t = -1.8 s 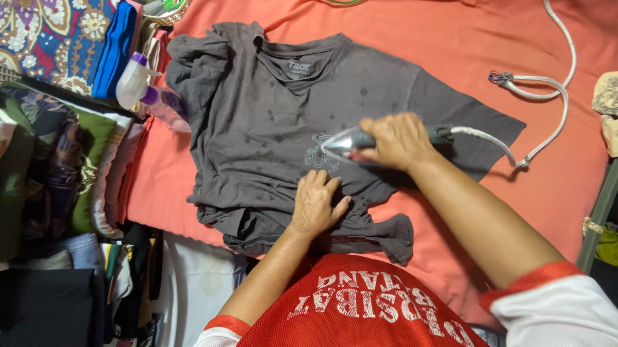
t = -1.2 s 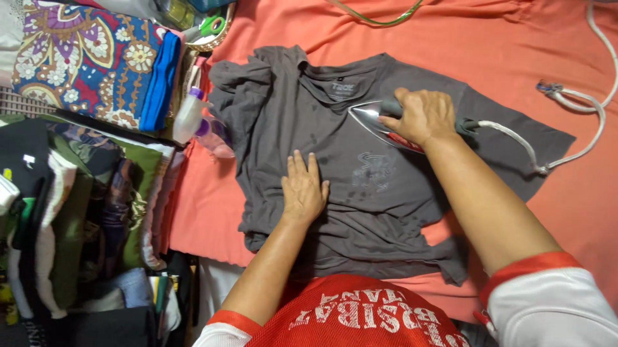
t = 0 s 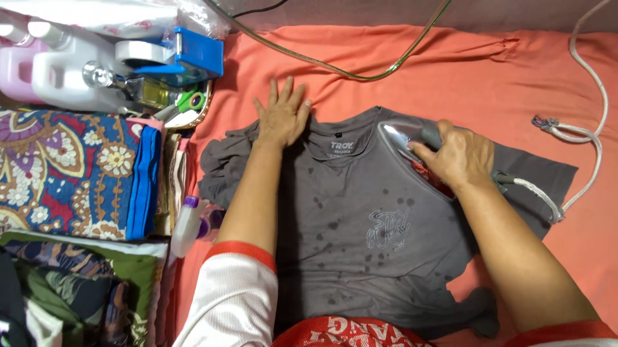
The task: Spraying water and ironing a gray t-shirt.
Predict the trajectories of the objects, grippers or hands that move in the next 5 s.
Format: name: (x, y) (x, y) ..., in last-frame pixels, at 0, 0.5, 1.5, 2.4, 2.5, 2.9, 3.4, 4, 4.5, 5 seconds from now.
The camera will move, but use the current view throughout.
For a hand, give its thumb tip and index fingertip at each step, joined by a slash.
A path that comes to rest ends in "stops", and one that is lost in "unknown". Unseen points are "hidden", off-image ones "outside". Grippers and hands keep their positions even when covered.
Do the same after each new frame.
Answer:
gray and silver corded iron: (437, 159) (432, 152) (385, 185) (382, 201) (404, 187) (447, 191) (447, 155) (398, 143) (414, 147) (405, 168)
left hand: (307, 103)/(300, 81) (296, 84)/(289, 69) (278, 117)/(270, 111) (304, 131)/(309, 126) (304, 126)/(310, 123) (386, 137)/(389, 122) (322, 102)/(321, 97) (294, 105)/(287, 100) (290, 105)/(285, 100) (289, 106)/(284, 101)
right hand: (411, 147)/(442, 135) (405, 141)/(438, 136) (355, 183)/(381, 173) (346, 211)/(367, 190) (365, 195)/(397, 184) (418, 181)/(452, 177) (418, 147)/(447, 132) (364, 148)/(387, 131) (385, 146)/(408, 124) (371, 174)/(400, 161)

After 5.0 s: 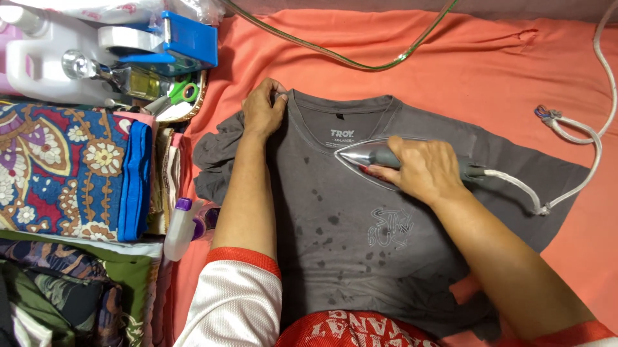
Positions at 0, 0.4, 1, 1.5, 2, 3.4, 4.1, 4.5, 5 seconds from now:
gray and silver corded iron: (406, 164) (355, 160) (337, 134) (333, 150) (368, 204) (465, 219) (547, 219) (615, 262) outside
left hand: (285, 97)/(279, 93) (286, 99)/(282, 95) (269, 98)/(264, 96) (253, 106)/(248, 98) (248, 98)/(249, 93) (355, 177)/(351, 143) (441, 284)/(458, 263) (467, 291)/(465, 275) (465, 254)/(464, 211)
right hand: (369, 170)/(400, 156) (326, 164)/(349, 150) (311, 132)/(336, 122) (301, 151)/(322, 138) (332, 202)/(359, 191) (405, 204)/(439, 192) (466, 164)/(502, 156) (521, 199)/(557, 198) (555, 209)/(595, 203)

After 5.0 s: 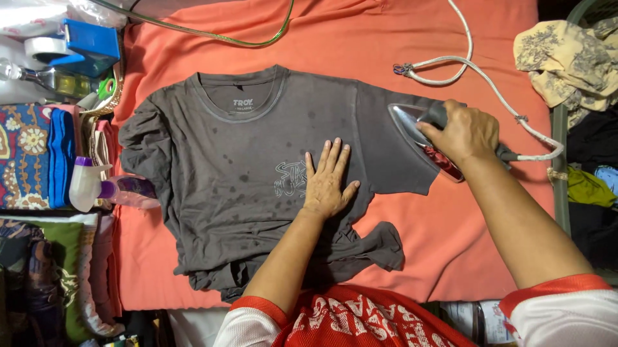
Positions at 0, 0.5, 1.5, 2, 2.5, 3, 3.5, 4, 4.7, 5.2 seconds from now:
gray and silver corded iron: (447, 138) (404, 114) (355, 153) (489, 98) (526, 114) stops
gray t-shirt: (266, 175) (266, 175) (266, 175) (266, 175) (260, 179) (324, 175) (327, 174) (335, 186) (336, 181) (337, 188)
left hand: (357, 184)/(346, 145) (372, 212)/(363, 198) (353, 233)/(347, 226) (345, 221)/(346, 219) (362, 210)/(360, 209) (444, 247)/(449, 228) (348, 286)/(346, 253) (401, 306)/(385, 283) (312, 234)/(310, 230) (314, 236)/(310, 231)
right hand: (417, 128)/(450, 116) (374, 108)/(398, 93) (337, 144)/(359, 122) (457, 82)/(494, 69) (362, 120)/(371, 81) (479, 98)/(482, 84) (429, 210)/(445, 218) (443, 220)/(450, 206) (495, 170)/(509, 170) (518, 107)/(536, 86)

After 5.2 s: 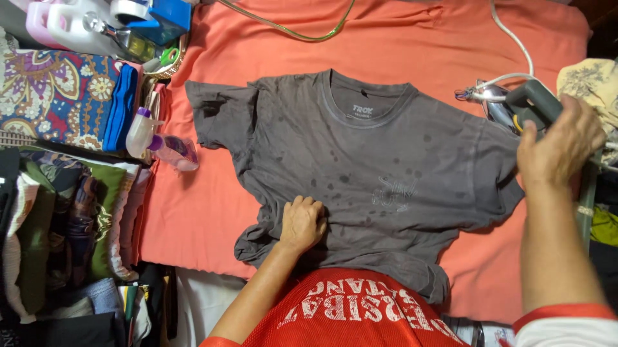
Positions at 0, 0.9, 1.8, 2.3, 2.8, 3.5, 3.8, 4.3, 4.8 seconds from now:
gray and silver corded iron: (529, 111) (521, 113) (321, 150) (308, 127) (294, 117) (297, 73) (290, 70) (277, 67) (267, 65)
gray t-shirt: (352, 181) (352, 175) (346, 180) (343, 177) (348, 175) (353, 171) (351, 169) (349, 164) (341, 158)
left hand: (323, 222)/(320, 216) (248, 182)/(228, 166) (245, 179)/(241, 173) (236, 161)/(228, 159) (253, 100)/(244, 84) (258, 85)/(253, 88) (258, 83)/(256, 87) (255, 93)/(238, 96) (234, 90)/(229, 79)
right hand: (541, 132)/(560, 114) (545, 101)/(560, 90) (325, 159)/(355, 147) (324, 127)/(348, 120) (307, 132)/(330, 122) (315, 86)/(337, 82) (308, 86)/(328, 83) (288, 86)/(308, 77) (275, 87)/(294, 76)

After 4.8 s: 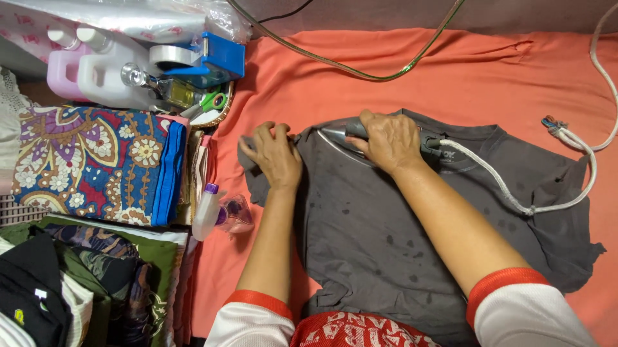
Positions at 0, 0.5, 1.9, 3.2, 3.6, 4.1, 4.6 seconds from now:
gray and silver corded iron: (377, 143) (413, 179) (380, 212) (424, 304) (385, 297) (363, 259) (346, 261)
gray t-shirt: (427, 224) (430, 222) (430, 222) (437, 251) (443, 247) (440, 260) (420, 262)
left hand: (289, 140)/(286, 129) (304, 227)/(286, 226) (293, 245)/(280, 243) (303, 313)/(288, 302) (304, 242)/(297, 243) (308, 252)/(291, 251) (314, 292)/(287, 284)
right hand: (347, 141)/(372, 128) (385, 172)/(412, 164) (350, 209)/(374, 199) (397, 316)/(414, 297) (367, 316)/(374, 295) (336, 266)/(351, 249) (323, 272)/(334, 252)

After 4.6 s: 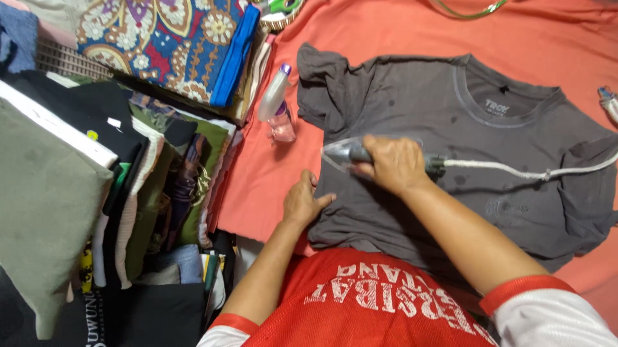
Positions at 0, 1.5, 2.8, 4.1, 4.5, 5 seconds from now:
gray and silver corded iron: (381, 160) (432, 168) (488, 120) (433, 80) (428, 76) (431, 99)
gray t-shirt: (454, 169) (458, 171) (464, 176) (444, 176) (448, 167) (455, 160)
left hand: (333, 197)/(311, 184) (334, 142)/(324, 140) (371, 86)/(376, 75) (334, 68)/(331, 63) (342, 67)/(320, 64) (355, 101)/(342, 108)
right hand: (356, 167)/(373, 149) (402, 159)/(432, 156) (470, 100)/(500, 100) (407, 74)/(434, 67) (399, 72)/(425, 63) (403, 93)/(429, 87)

